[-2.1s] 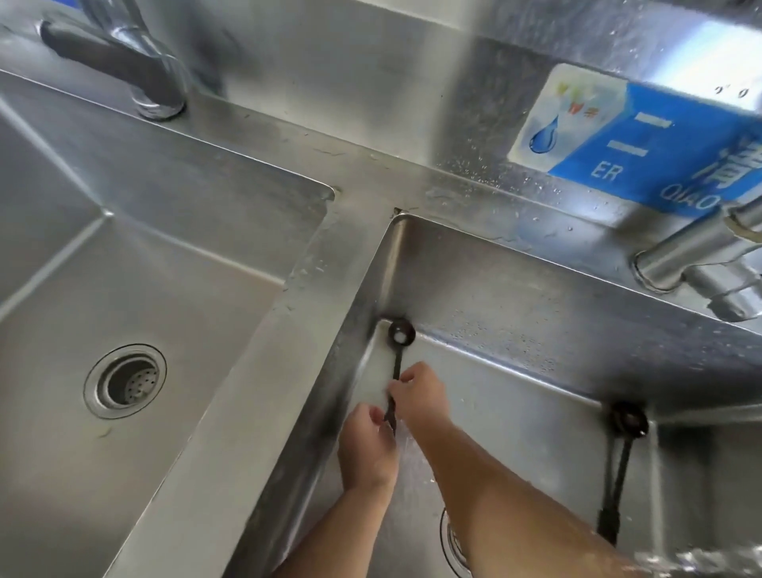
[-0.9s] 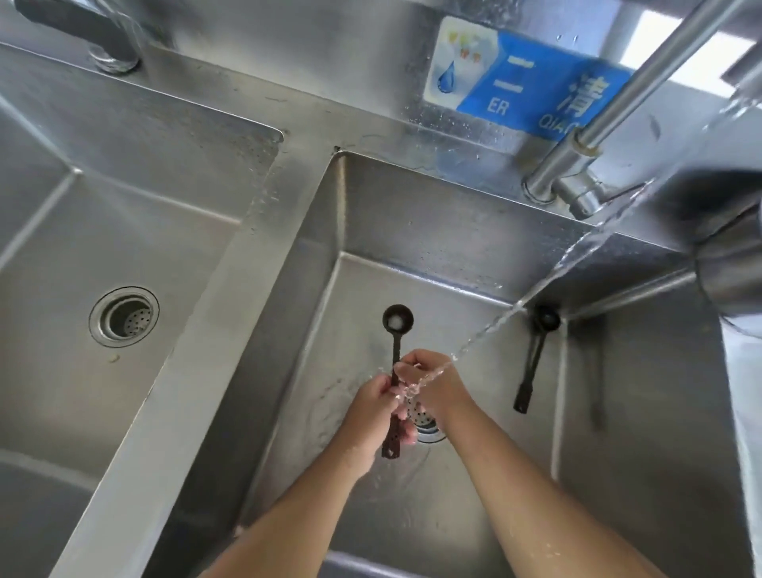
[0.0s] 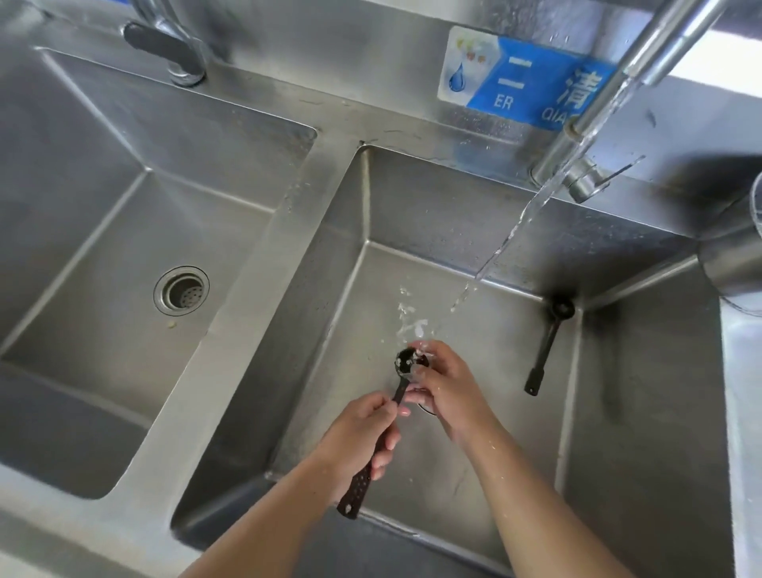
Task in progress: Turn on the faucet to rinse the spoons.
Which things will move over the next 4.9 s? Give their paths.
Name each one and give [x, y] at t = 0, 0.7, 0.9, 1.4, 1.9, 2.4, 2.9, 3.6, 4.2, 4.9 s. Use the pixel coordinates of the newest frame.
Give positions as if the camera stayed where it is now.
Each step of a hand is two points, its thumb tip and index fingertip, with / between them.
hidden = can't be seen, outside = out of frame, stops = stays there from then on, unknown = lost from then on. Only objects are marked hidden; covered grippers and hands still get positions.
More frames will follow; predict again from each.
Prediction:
dark brown measuring spoon: [383, 429] [376, 433] [382, 427] [380, 431] [380, 426] [379, 423] [378, 426] [414, 405] [420, 382] [447, 358]
left hand: [393, 407]/[407, 416] [389, 405]/[407, 421] [389, 401]/[407, 419] [389, 406]/[407, 423] [387, 403]/[405, 417] [385, 401]/[400, 416] [381, 402]/[395, 422] [422, 374]/[424, 404] [437, 344]/[450, 346] [440, 342]/[463, 370]
right hand: [413, 374]/[407, 353] [414, 360]/[419, 378] [409, 374]/[408, 375] [402, 370]/[405, 373] [407, 363]/[405, 376] [409, 358]/[404, 362] [418, 369]/[406, 365] [422, 303]/[415, 328] [450, 290]/[430, 281] [475, 271]/[461, 255]

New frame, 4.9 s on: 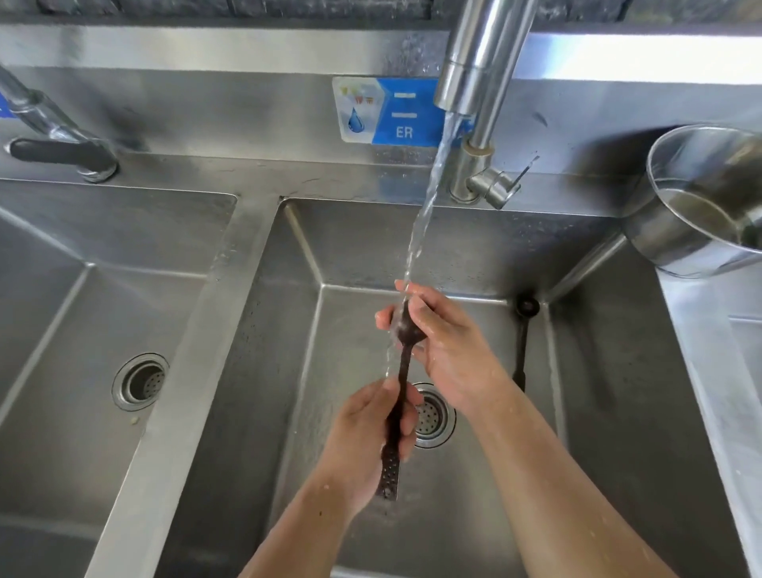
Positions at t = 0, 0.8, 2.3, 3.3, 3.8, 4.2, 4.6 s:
dark brown measuring spoon: [399, 399] [473, 387] [490, 346] stops
left hand: [394, 381]/[422, 405] [479, 383]/[487, 394] [482, 379]/[472, 374] [485, 377]/[473, 372] [470, 402]/[446, 386] [436, 413]/[417, 381] [403, 465]/[397, 426]
right hand: [411, 301]/[395, 288] [473, 365]/[480, 380] [491, 324]/[496, 337] [500, 335]/[494, 337] [515, 370]/[512, 360] [552, 416]/[549, 403] [609, 533]/[588, 490]

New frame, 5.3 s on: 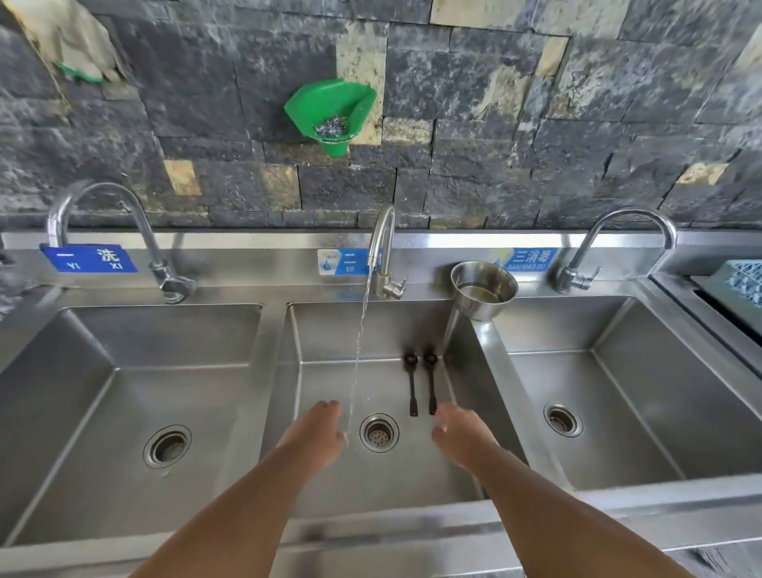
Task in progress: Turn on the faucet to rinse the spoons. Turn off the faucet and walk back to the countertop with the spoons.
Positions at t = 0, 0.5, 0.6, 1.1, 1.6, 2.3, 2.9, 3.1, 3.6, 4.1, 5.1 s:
left hand: [342, 427]/[335, 410] [358, 405]/[352, 396] [364, 404]/[357, 395] [383, 370]/[378, 358] [372, 311]/[358, 288] [371, 324]/[360, 297] [369, 327]/[362, 308] [368, 326]/[364, 298] [369, 324]/[365, 294] [370, 325]/[366, 294] [405, 393]/[397, 376]
right hand: [441, 427]/[440, 419] [450, 416]/[446, 408] [452, 413]/[448, 406] [430, 369]/[429, 367] [394, 292]/[409, 281] [392, 289]/[399, 294] [392, 288]/[399, 292] [392, 288]/[399, 293] [392, 288]/[399, 292] [392, 290]/[399, 292] [431, 389]/[433, 389]

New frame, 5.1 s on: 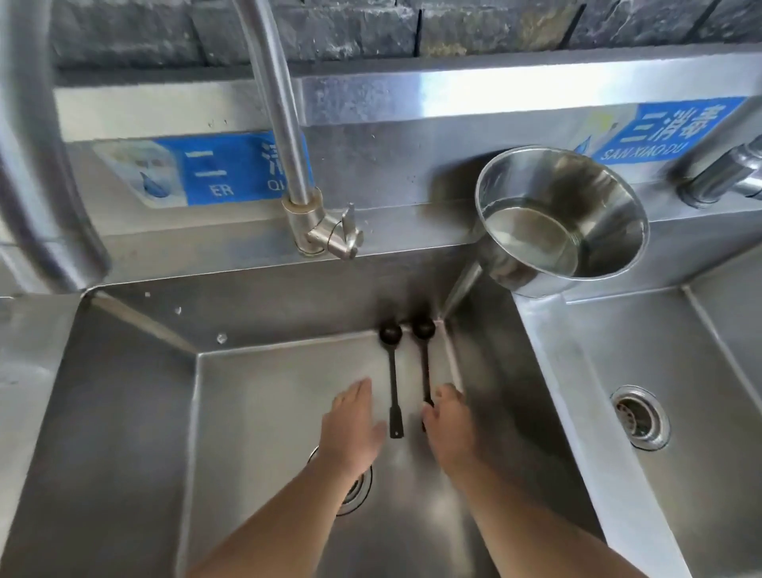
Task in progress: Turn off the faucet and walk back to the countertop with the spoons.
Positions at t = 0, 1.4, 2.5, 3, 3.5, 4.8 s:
dark brown measuring spoon: [393, 380] [372, 561] hidden hidden hidden hidden
dark brown measuring spoon: [426, 374] [478, 516] hidden hidden hidden hidden
left hand: [380, 417]/[366, 377] [376, 557]/[371, 561] unknown
right hand: [426, 405]/[429, 403] [470, 505]/[476, 528] unknown

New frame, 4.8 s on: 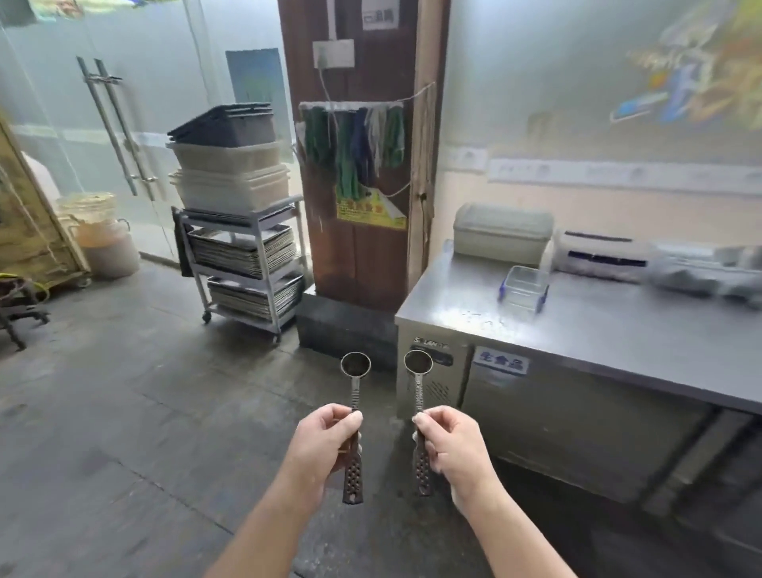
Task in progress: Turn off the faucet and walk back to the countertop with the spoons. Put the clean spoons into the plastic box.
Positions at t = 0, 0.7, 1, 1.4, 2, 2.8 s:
dark brown measuring spoon: [355, 427] [474, 316] [476, 287] [488, 274] [521, 270] [524, 283]
dark brown measuring spoon: [420, 423] [517, 331] [517, 298] [523, 278] [541, 274] [535, 284]
left hand: [361, 419]/[360, 425] [479, 312]/[480, 315] [480, 283]/[480, 285] [490, 274]/[493, 273] [523, 270]/[523, 271] [526, 280]/[523, 281]
right hand: [414, 419]/[415, 428] [515, 328]/[512, 334] [515, 295]/[511, 300] [522, 278]/[520, 281] [542, 276]/[541, 276] [538, 285]/[539, 284]

